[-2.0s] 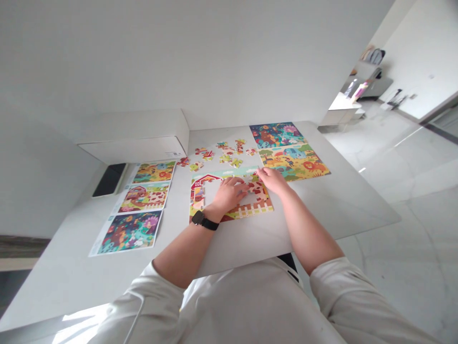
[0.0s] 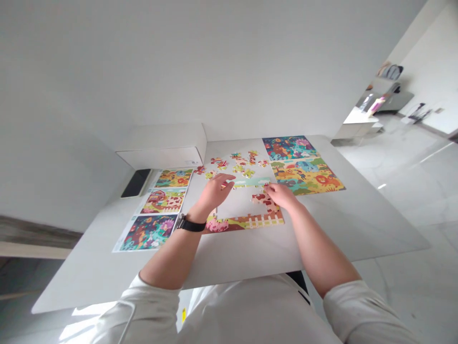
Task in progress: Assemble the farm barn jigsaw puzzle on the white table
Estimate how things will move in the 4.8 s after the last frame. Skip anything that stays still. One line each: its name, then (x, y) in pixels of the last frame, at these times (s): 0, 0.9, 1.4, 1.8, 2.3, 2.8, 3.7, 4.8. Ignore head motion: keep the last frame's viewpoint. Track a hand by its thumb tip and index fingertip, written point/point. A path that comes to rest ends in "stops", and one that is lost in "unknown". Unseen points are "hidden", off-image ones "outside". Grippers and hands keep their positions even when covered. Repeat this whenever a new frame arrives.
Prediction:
yellow chick puzzle piece: (211, 175) (211, 175) (211, 175) (211, 175) (211, 175) (212, 174) (245, 204) (247, 209)
left hand: (232, 183)/(236, 180) (224, 196)/(229, 193) (222, 195)/(227, 191) (213, 190)/(216, 186) (206, 178)/(203, 173) (210, 178)/(207, 173) (247, 202)/(242, 199) (244, 210)/(247, 206)
right hand: (265, 188)/(267, 196) (266, 187)/(264, 185) (269, 185)/(267, 180) (270, 185)/(268, 183) (271, 184)/(268, 184) (272, 182)/(269, 182) (251, 199)/(250, 195) (254, 208)/(253, 206)

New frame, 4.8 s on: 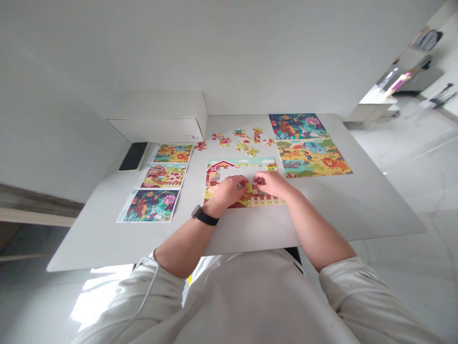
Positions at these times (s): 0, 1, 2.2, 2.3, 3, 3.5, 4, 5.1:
red barn puzzle piece: (200, 146) (200, 146) (200, 146) (200, 146) (200, 146) (200, 146) (201, 147) (252, 171)
left hand: (245, 189)/(248, 185) (247, 194)/(247, 187) (239, 174)/(240, 177) (238, 172)/(238, 176) (198, 152)/(211, 160) (230, 175)/(233, 171) (215, 170)/(214, 167) (237, 175)/(238, 170)
right hand: (255, 187)/(254, 186) (255, 191)/(254, 188) (257, 174)/(256, 173) (258, 168)/(256, 166) (236, 146)/(234, 147) (217, 145)/(215, 144) (203, 152)/(205, 145) (254, 168)/(254, 166)

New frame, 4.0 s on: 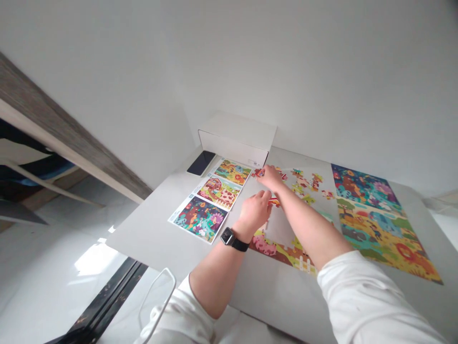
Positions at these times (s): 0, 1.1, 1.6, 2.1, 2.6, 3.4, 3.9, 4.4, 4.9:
red barn puzzle piece: (258, 173) (315, 226) (305, 228) (306, 225) (305, 225) (306, 224) (302, 225) (287, 214) (272, 213)
left hand: (269, 204)/(269, 201) (293, 221)/(294, 216) (303, 221)/(296, 221) (301, 221)/(294, 221) (298, 220)/(292, 214) (283, 206)/(283, 203) (280, 202)/(275, 199) (284, 212)/(278, 201) (263, 204)/(263, 195)
right hand: (258, 178)/(262, 172) (318, 225)/(314, 219) (312, 228)/(306, 224) (314, 228)/(309, 230) (312, 226)/(308, 227) (313, 225)/(312, 226) (310, 226)/(308, 224) (295, 222)/(296, 212) (276, 220)/(273, 212)

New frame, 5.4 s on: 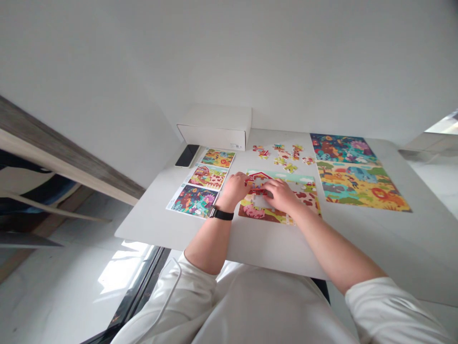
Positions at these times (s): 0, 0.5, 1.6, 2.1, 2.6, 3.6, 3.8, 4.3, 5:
pale pink and brown cow-spot puzzle piece: (285, 155) (285, 155) (285, 155) (285, 155) (285, 155) (283, 152) (290, 151) (311, 176) (301, 193)
left hand: (249, 185)/(250, 181) (251, 187)/(250, 182) (252, 175)/(258, 171) (254, 180)/(259, 176) (255, 180)/(260, 178) (252, 178)/(256, 176) (253, 178)/(257, 176) (281, 174)/(280, 171) (298, 190)/(291, 192)
right hand: (264, 195)/(260, 190) (264, 195)/(259, 191) (262, 193)/(261, 193) (287, 175)/(283, 172) (309, 170)/(306, 168) (283, 159)/(282, 153) (288, 152)/(290, 151) (311, 180)/(314, 180) (301, 190)/(300, 189)

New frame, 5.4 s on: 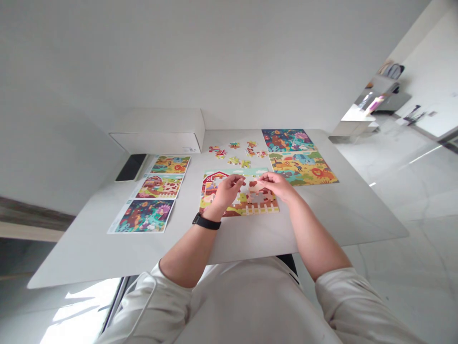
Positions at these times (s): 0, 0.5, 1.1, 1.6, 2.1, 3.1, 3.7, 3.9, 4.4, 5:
pale pink and brown cow-spot puzzle piece: (255, 185) (254, 187) (254, 194) stops
left hand: (243, 180)/(244, 181) (250, 186)/(248, 185) (249, 195)/(250, 193) (247, 197)/(250, 191) (250, 199)/(252, 195) (252, 202)/(254, 198) (217, 177)/(219, 178) (213, 182)/(217, 180) stops
right hand: (257, 183)/(259, 183) (257, 185)/(258, 184) (259, 195)/(261, 193) (261, 195)/(260, 194) (262, 194)/(261, 192) (262, 194)/(262, 193) (258, 194)/(258, 194) (256, 190)/(256, 191) (263, 178)/(261, 178) (266, 156)/(258, 155)

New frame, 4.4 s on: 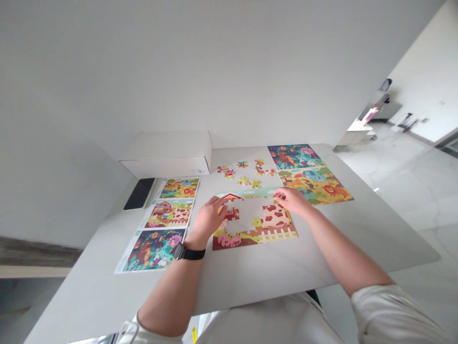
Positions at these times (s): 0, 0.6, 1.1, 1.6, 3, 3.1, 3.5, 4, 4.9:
pink, red and yellow puzzle piece: (271, 172) (270, 171) (272, 172) (266, 189) (264, 197) (263, 197) (266, 197) (260, 206) (258, 206)
left hand: (225, 206)/(229, 201) (224, 205)/(229, 202) (225, 205)/(230, 202) (250, 193)/(249, 192) (259, 200)/(255, 205) (260, 201)/(256, 206) (258, 201)/(257, 202) (256, 208)/(255, 204) (254, 210)/(254, 206)
right hand: (276, 198)/(274, 197) (275, 173)/(267, 172) (274, 174)/(275, 174) (269, 193)/(269, 193) (270, 195)/(268, 191) (268, 198)/(266, 193) (269, 198)/(269, 195) (260, 209)/(260, 205) (260, 210)/(260, 207)

